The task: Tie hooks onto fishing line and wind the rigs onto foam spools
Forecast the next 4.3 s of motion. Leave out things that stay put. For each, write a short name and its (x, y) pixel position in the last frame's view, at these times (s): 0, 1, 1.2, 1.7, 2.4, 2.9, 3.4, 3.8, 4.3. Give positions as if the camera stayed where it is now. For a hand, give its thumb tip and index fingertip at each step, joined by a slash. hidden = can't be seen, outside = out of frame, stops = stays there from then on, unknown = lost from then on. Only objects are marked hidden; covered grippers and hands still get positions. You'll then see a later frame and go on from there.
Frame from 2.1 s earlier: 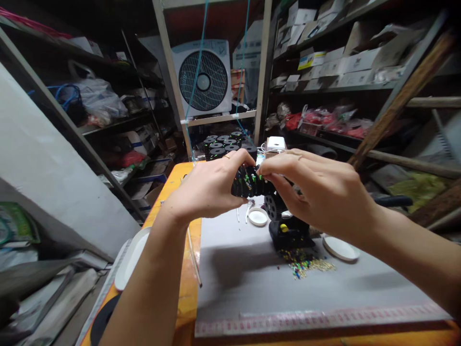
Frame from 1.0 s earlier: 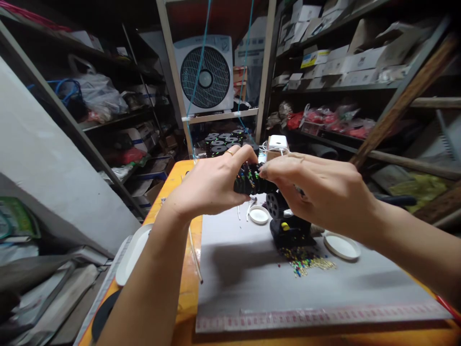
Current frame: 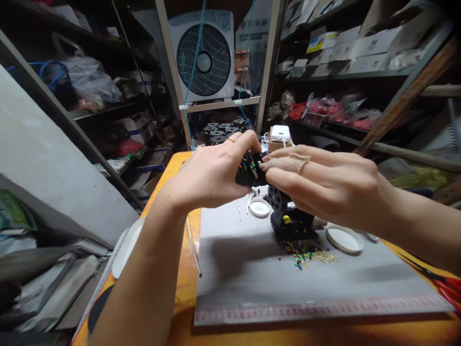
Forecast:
left hand: (247, 183)/(256, 157) (242, 187)/(244, 157) (238, 197)/(248, 159) (232, 184)/(246, 158) (230, 187)/(245, 155) (230, 185)/(243, 156) stops

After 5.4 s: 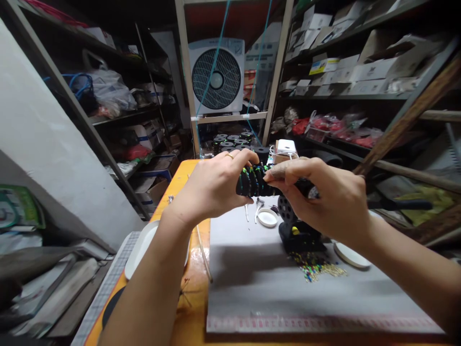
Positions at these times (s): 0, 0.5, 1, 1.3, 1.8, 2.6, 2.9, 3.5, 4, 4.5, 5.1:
stack of black foam spools: (256, 181) (255, 180) (265, 180) (271, 181) (277, 181) stops
left hand: (246, 192)/(255, 165) (244, 193)/(257, 158) (247, 193)/(260, 160) (248, 197)/(264, 162) (268, 215)/(283, 164) (263, 209)/(281, 167) (264, 209)/(281, 166) (280, 201)/(291, 153) (281, 194)/(288, 163) stops
right hand: (277, 182)/(279, 187) (278, 186)/(268, 192) (312, 224)/(272, 215) (312, 273)/(317, 281) (314, 273)/(311, 281) (349, 297)/(326, 285) (318, 275)/(312, 281) (316, 269)/(309, 276) (331, 192)/(325, 191) (307, 159)/(305, 161) (303, 165)/(301, 168)

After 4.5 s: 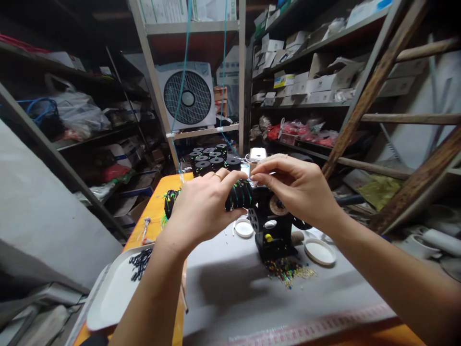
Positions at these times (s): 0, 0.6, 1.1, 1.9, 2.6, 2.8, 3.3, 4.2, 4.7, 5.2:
stack of black foam spools: (240, 194) (240, 194) (240, 193) (240, 195) (236, 196) (234, 196) (232, 196) (221, 198) (225, 198) (225, 197)
left hand: (242, 208)/(245, 179) (244, 209)/(243, 179) (244, 209)/(241, 177) (243, 208)/(241, 179) (236, 212)/(240, 174) (223, 219)/(231, 172) (213, 211)/(231, 181) (215, 214)/(227, 180) (220, 211)/(225, 180) (220, 211)/(225, 184)
right hand: (255, 176)/(254, 177) (254, 181)/(253, 184) (255, 185)/(253, 188) (259, 195)/(247, 196) (292, 281)/(293, 291) (290, 280)/(291, 293) (288, 259)/(286, 266) (240, 194)/(241, 199) (239, 188)/(242, 189) (242, 191)/(235, 199)

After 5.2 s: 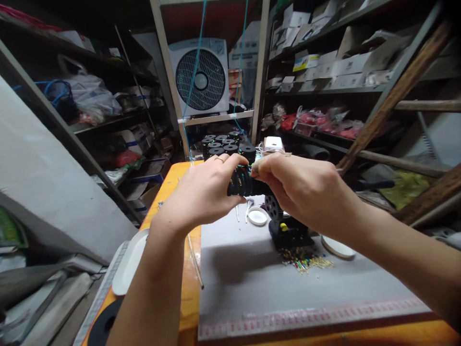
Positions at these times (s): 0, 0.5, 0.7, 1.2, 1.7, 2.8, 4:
stack of black foam spools: (246, 182) (248, 182) (255, 181) (254, 182) (253, 181) (234, 184) (244, 163)
left hand: (241, 195)/(246, 168) (240, 195)/(247, 165) (237, 198)/(246, 163) (225, 199)/(241, 165) (231, 198)/(237, 168) (232, 199)/(235, 170) (195, 171)/(202, 145)
right hand: (268, 175)/(261, 183) (288, 218)/(256, 211) (295, 254)/(281, 257) (292, 252)/(288, 257) (292, 181)/(287, 176) (249, 175)/(239, 178) (333, 209)/(307, 178)

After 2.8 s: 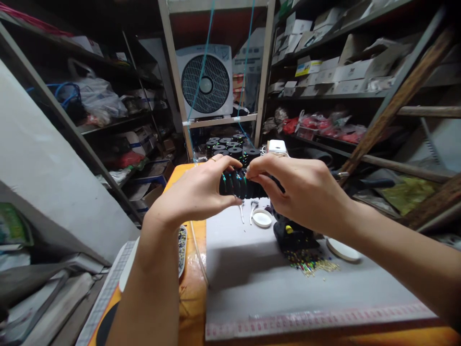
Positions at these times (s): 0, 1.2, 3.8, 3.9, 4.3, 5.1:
stack of black foam spools: (243, 185) (253, 177) (258, 179) stops
small black ring: hidden hidden hidden (228, 271) (241, 299) (241, 299)
left hand: (241, 200)/(243, 171) (208, 171)/(214, 147) (194, 221)/(186, 207) (224, 270)/(223, 241) (200, 228)/(194, 210) (183, 200)/(184, 189)
right hand: (259, 176)/(249, 179) (341, 210)/(316, 180) unknown

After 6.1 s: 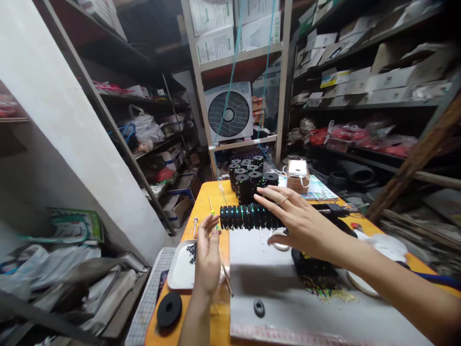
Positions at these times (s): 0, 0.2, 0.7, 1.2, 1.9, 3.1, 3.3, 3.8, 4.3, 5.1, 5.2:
stack of black foam spools: (235, 217) (235, 217) (235, 217) (238, 219) (236, 219) (232, 218) (231, 215) (224, 219) (206, 219) (194, 254) (197, 260)
stack of black foam spools: (267, 216) (267, 216) (267, 216) (261, 215) (259, 213) (261, 213) (265, 214) (254, 214) (256, 214) (254, 217) (250, 218)
left hand: (213, 227)/(213, 216) (213, 227)/(213, 217) (214, 228)/(214, 217) (249, 229)/(254, 206) (244, 228)/(249, 207) (242, 229)/(244, 205) (243, 228)/(244, 205) (231, 227)/(236, 207) (209, 226)/(212, 212) (192, 272)/(174, 237) (192, 278)/(179, 239)
right hand: (271, 229)/(258, 194) (263, 216)/(253, 185) (276, 212)/(260, 205) (253, 223)/(243, 197) (253, 223)/(246, 196) (246, 216)/(241, 201) (243, 214)/(239, 199) (243, 223)/(234, 199) (228, 229)/(220, 202) (244, 224)/(232, 209) (242, 226)/(229, 213)

